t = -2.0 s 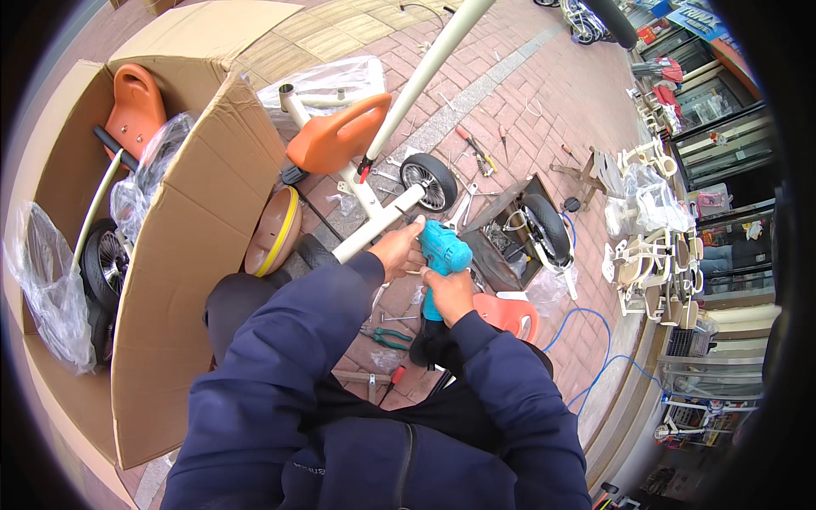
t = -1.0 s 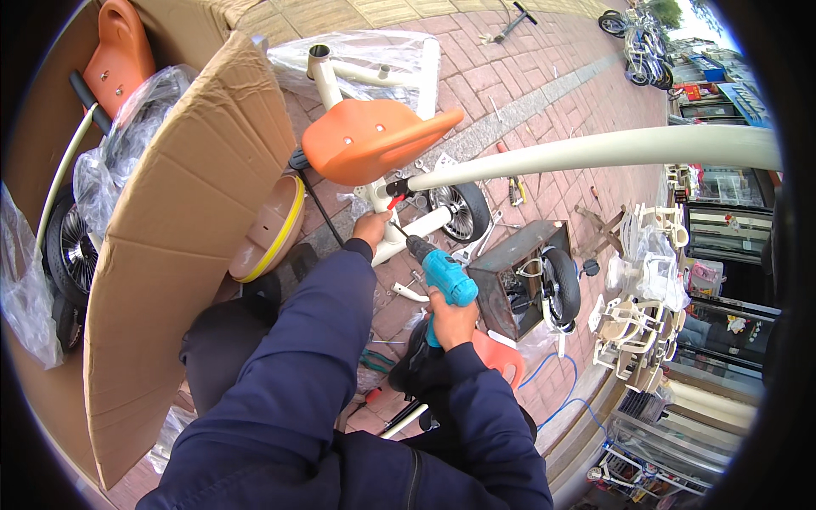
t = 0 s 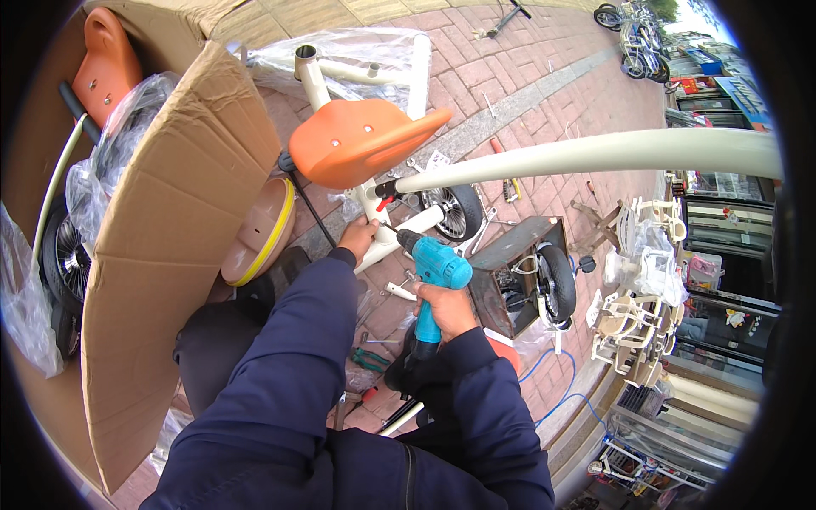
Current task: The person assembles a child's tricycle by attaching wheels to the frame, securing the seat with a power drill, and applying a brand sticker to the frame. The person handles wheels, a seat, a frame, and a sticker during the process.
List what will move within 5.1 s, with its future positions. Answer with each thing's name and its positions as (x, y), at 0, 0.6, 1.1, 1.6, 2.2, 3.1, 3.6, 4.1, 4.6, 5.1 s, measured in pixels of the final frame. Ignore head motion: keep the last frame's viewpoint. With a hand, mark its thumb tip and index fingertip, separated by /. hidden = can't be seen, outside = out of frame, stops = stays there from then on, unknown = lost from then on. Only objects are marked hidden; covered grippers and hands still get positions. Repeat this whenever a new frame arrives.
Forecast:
teal cordless drill: (437, 268) (442, 266) (442, 267) (452, 271) (362, 342) stops
peach basket with yellow rim: (260, 232) (260, 232) (260, 232) (260, 232) (260, 232) (264, 210) (366, 323) (397, 278) (383, 225) (387, 222)
left hand: (377, 221)/(380, 213) (382, 229)/(381, 214) (382, 224)/(384, 220) (386, 224)/(381, 218) (388, 240)/(381, 237) (298, 219)/(294, 215) (397, 354)/(395, 350) (395, 396)/(405, 387) (426, 435)/(416, 429) (417, 435)/(414, 428)
right hand: (418, 286)/(418, 279) (422, 286)/(423, 282) (422, 286)/(423, 280) (431, 289)/(429, 291) (378, 348)/(384, 345) (422, 375)/(434, 344) (435, 311)/(437, 313) (448, 272)/(441, 275) (435, 208)/(432, 221) (428, 223)/(435, 228)

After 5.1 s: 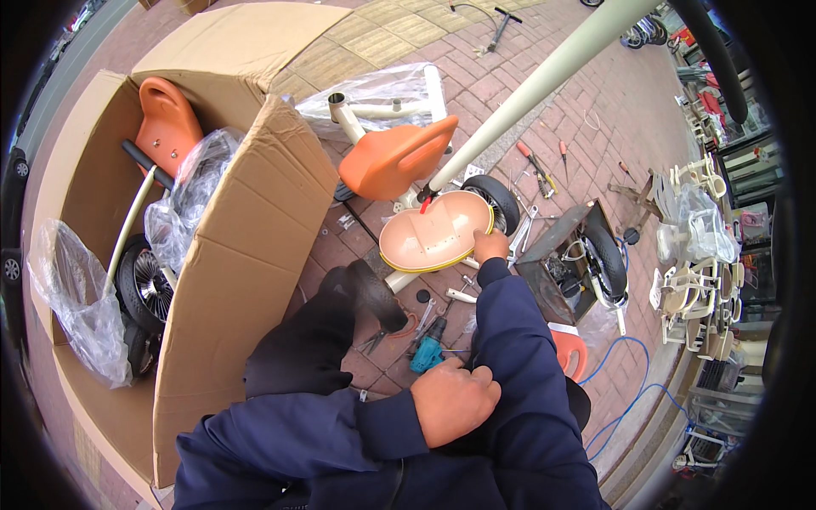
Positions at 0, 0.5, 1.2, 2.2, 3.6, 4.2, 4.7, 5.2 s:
teal cordless drill: (427, 352) (427, 352) (427, 352) (456, 353) (496, 263) (493, 261) (485, 262) (487, 258)
left hand: (478, 406)/(475, 399) (480, 407)/(478, 398) (477, 404)/(477, 397) (490, 326)/(492, 315) (435, 231)/(438, 226) (436, 233)/(439, 230) (435, 240)/(436, 237) (435, 246)/(434, 248)
right hand: (475, 229)/(483, 234) (452, 248)/(458, 250) (472, 281)/(476, 290) (458, 355)/(466, 345) (488, 290)/(486, 279) (488, 290)/(486, 277) (480, 290)/(485, 284) (478, 280)/(479, 277)

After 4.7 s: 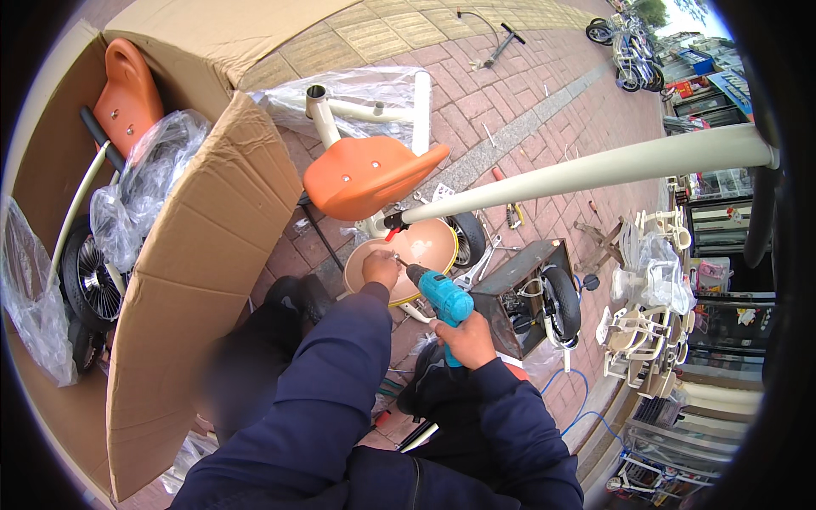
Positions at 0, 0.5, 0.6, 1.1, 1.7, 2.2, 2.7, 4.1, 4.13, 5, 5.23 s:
teal cordless drill: (445, 297) (446, 292) (451, 291) (447, 290) (450, 282) (444, 281) (430, 287) hidden hidden hidden hidden
peach basket with yellow rim: (403, 260) (403, 260) (402, 260) (403, 260) (404, 262) (406, 261) (405, 260) (415, 459) stops
left hand: (392, 256)/(393, 253) (391, 261)/(389, 262) (385, 260)/(383, 263) (363, 241)/(357, 231) (365, 246)/(368, 243) (365, 245)/(368, 243) (364, 244)/(366, 242) outside outside outside outside
right hand: (436, 324)/(441, 318) (435, 315)/(436, 310) (437, 310)/(437, 311) (434, 312)/(437, 310) (436, 307)/(437, 302) (434, 311)/(435, 313) (429, 310)/(437, 304) (365, 388)/(371, 378) (368, 388)/(373, 378) (379, 412)/(379, 385) (382, 414)/(382, 386)

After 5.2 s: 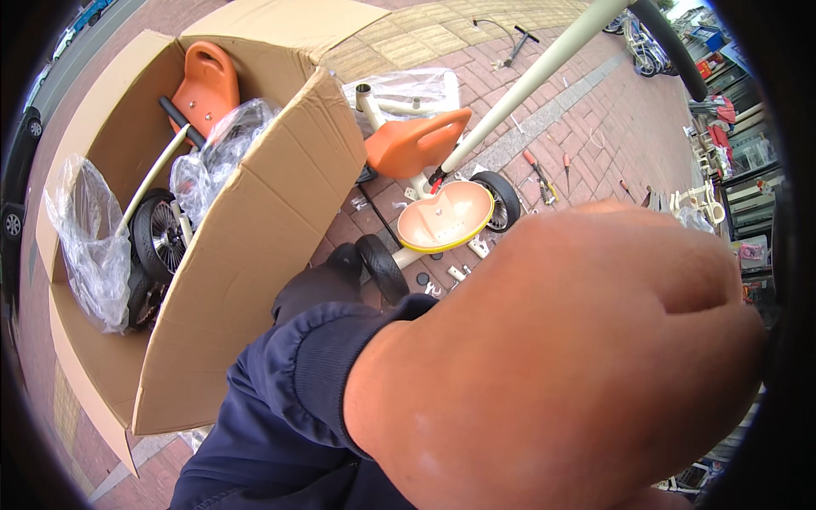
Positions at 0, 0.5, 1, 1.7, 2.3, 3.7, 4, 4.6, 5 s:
white tricycle frame with orange seat and push handle: (413, 162) (421, 160) (428, 158) (466, 190) (469, 218) (478, 221) stops
peach basket with yellow rim: (446, 217) (445, 216) (445, 215) (508, 237) (518, 228) (521, 256) stops
white instruction leaflet: hidden hidden hidden hidden hidden (284, 257) (284, 257) (298, 256) (305, 239)
left hand: (543, 509)/(577, 463) (635, 279)/(613, 219) (417, 152)/(411, 128) (507, 160)/(493, 162) (504, 202)/(492, 203) (207, 318)/(202, 315) (224, 315)/(219, 311) (283, 265)/(279, 258) (278, 252)/(277, 255)
right hand: (431, 349)/(432, 324) (440, 349)/(442, 320) (434, 353)/(439, 327) (473, 320)/(483, 299) (494, 315)/(502, 295) (440, 337)/(441, 324) (443, 338)/(434, 330) (434, 338)/(425, 330) (440, 341)/(433, 332)

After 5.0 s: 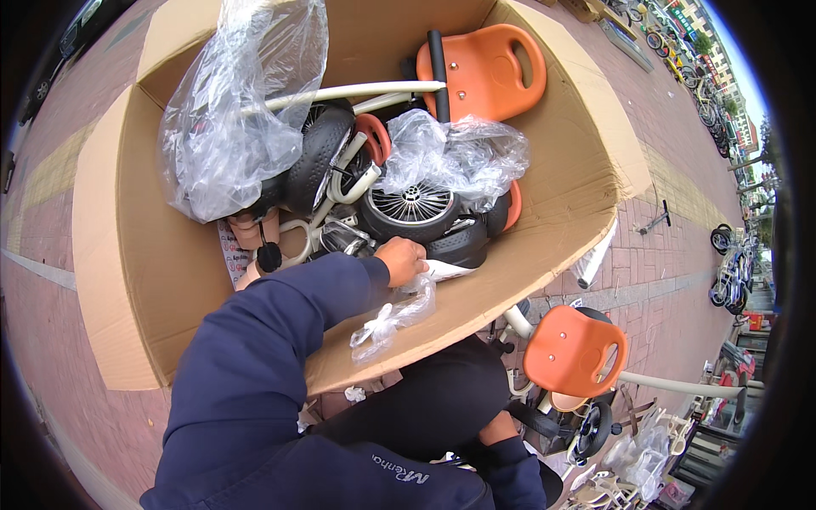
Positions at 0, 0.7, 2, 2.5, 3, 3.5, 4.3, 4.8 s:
white instruction leaflet: (444, 270) (470, 193) (448, 216) (448, 216) (448, 216) (448, 216) (448, 216) hidden
stack of peach baskets with yellow rims: (250, 275) (250, 275) (250, 275) (271, 297) (288, 292) (288, 289) hidden hidden
left hand: (422, 268)/(416, 268) (464, 140)/(459, 141) (258, 250)/(256, 248) (253, 274)/(254, 260) (261, 301)/(257, 281) (251, 282)/(242, 268) (244, 254)/(238, 245) (250, 232)/(241, 226)
right hand: (475, 419)/(473, 408) (507, 412)/(519, 393) unknown

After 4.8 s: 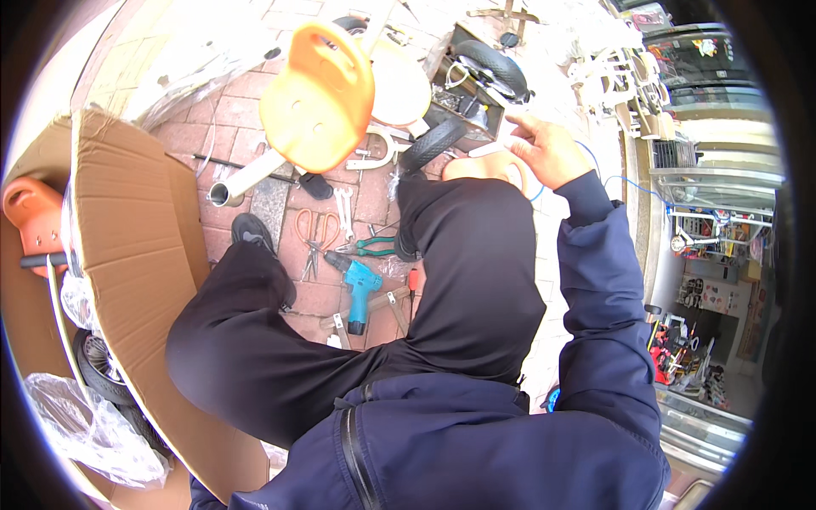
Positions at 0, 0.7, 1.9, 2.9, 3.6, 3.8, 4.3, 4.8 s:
peach basket with yellow rim: (396, 87) (396, 87) (396, 87) (396, 87) (396, 87) (390, 79) (391, 106) (407, 111)
Happybaby sticker sheet: hidden (478, 208) (478, 208) (473, 211) (508, 101) (239, 48) (183, 43) (143, 85)
left hand: (191, 406)/(188, 411) (77, 405)/(77, 404) (348, 229)/(345, 227) (356, 220)/(351, 217) (365, 102)/(370, 97) (197, 87)/(202, 74) (171, 103)/(178, 90) (138, 120)/(144, 106)
right hand: (509, 148)/(507, 125) (426, 249)/(437, 247) (403, 244)/(407, 247) (432, 233)/(432, 230) (487, 165)/(490, 156) (457, 118)/(458, 102) (350, 28)/(353, 50) outside/(330, 10)

